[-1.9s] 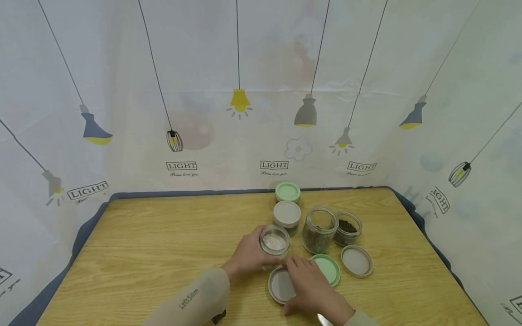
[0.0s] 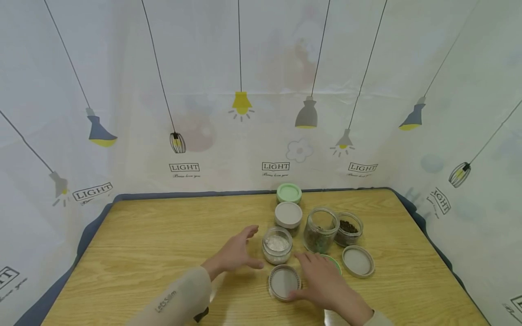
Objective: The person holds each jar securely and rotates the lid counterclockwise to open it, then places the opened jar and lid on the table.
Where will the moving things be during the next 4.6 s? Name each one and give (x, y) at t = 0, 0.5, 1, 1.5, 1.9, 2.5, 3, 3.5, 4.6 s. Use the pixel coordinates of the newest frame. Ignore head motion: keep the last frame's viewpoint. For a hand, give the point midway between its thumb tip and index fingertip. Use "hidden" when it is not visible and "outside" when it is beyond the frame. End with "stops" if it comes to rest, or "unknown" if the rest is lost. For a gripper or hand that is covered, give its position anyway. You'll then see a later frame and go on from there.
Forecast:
small clear jar of brown spices: (289, 202) (289, 202) (289, 202) (289, 202) (289, 202) (289, 202) (288, 201) (288, 201) (268, 207)
mint green jar lid: (289, 192) (289, 192) (289, 192) (289, 192) (289, 192) (289, 192) (288, 192) (288, 192) (270, 196)
left hand: (262, 240) (256, 224) (256, 210) (269, 201) (273, 193) (277, 190) (279, 192) (287, 191) (272, 199)
right hand: (289, 270) (293, 264) (294, 241) (293, 233) (296, 240) (292, 256) (290, 257) (290, 258) (286, 261)

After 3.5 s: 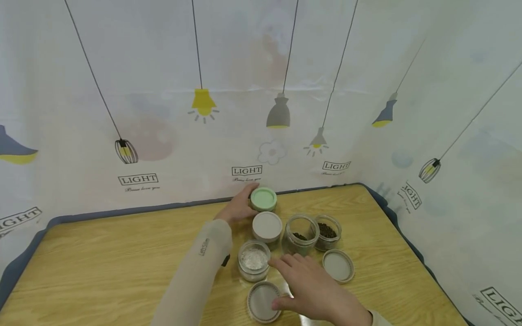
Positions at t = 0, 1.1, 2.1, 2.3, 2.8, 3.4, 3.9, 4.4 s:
small clear jar of brown spices: (263, 208) (242, 216) (212, 236) (209, 244) (206, 269) (211, 288) (208, 293) (208, 293)
mint green jar lid: (263, 198) (242, 204) (213, 224) (210, 234) (208, 257) (217, 279) (218, 285) (220, 288)
left hand: (261, 196) (246, 206) (219, 223) (216, 232) (215, 253) (223, 271) (225, 276) (225, 280)
right hand: (269, 277) (264, 282) (256, 287) (251, 288) (244, 286) (225, 270) (214, 274) (215, 276)

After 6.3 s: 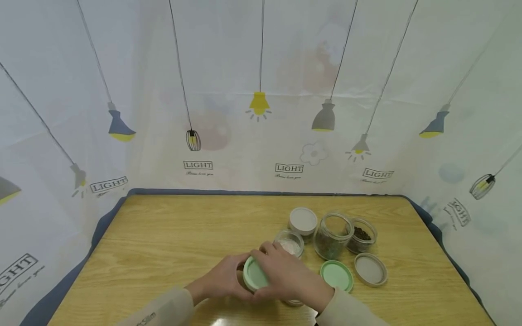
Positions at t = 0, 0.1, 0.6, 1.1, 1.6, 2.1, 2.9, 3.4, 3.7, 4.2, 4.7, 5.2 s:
right hand: (251, 270) (250, 269) (252, 259) (253, 265) (252, 260) (254, 259) (252, 269) (253, 264) (254, 269) (252, 271) (252, 269) (252, 265)

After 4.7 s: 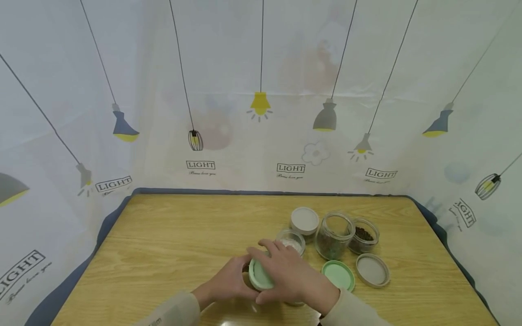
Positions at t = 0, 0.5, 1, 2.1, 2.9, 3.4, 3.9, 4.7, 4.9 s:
small clear jar of brown spices: (252, 278) (251, 275) (249, 278) (251, 278) (256, 283) (254, 278) (249, 263) (247, 246) (249, 244)
mint green jar lid: (263, 273) (262, 270) (259, 274) (260, 274) (261, 270) (268, 265) (276, 269) (272, 289) (268, 292)
left hand: (269, 270) (268, 269) (264, 271) (265, 270) (266, 273) (262, 268) (255, 259) (252, 243) (253, 241)
right hand: (252, 268) (253, 264) (249, 270) (252, 272) (253, 266) (260, 262) (266, 267) (264, 287) (262, 288)

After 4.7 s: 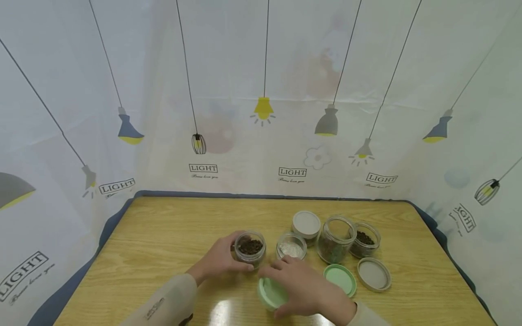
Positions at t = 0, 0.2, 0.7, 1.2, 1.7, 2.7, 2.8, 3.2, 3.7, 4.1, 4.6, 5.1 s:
small clear jar of brown spices: (250, 249) (251, 247) (254, 245) (256, 244) (256, 246) (259, 254) (259, 254) (259, 255) (265, 257) stops
mint green jar lid: (274, 292) (271, 294) (267, 296) (261, 295) stops
left hand: (254, 246) (255, 244) (258, 240) (259, 240) (260, 242) (262, 250) (262, 250) (262, 251) (255, 245) (244, 230) (262, 203) (288, 208)
right hand: (266, 289) (265, 291) (262, 289) (256, 286) (259, 287) (264, 292) (265, 292) (267, 290) (273, 287) (283, 283) (296, 278) (306, 280)

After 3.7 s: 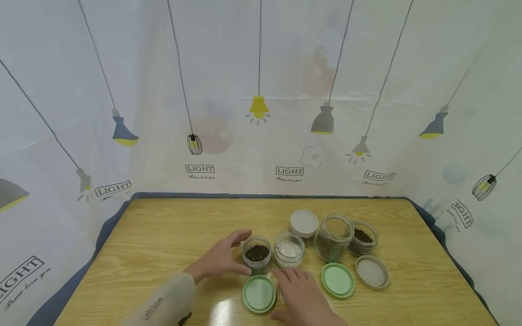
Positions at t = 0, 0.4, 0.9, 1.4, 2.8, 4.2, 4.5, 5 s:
left hand: (253, 245) (241, 230) (259, 203) (286, 207) (304, 219) (302, 219) (301, 220) (299, 214)
right hand: (271, 287) (281, 282) (294, 278) (304, 279) (301, 280) stops

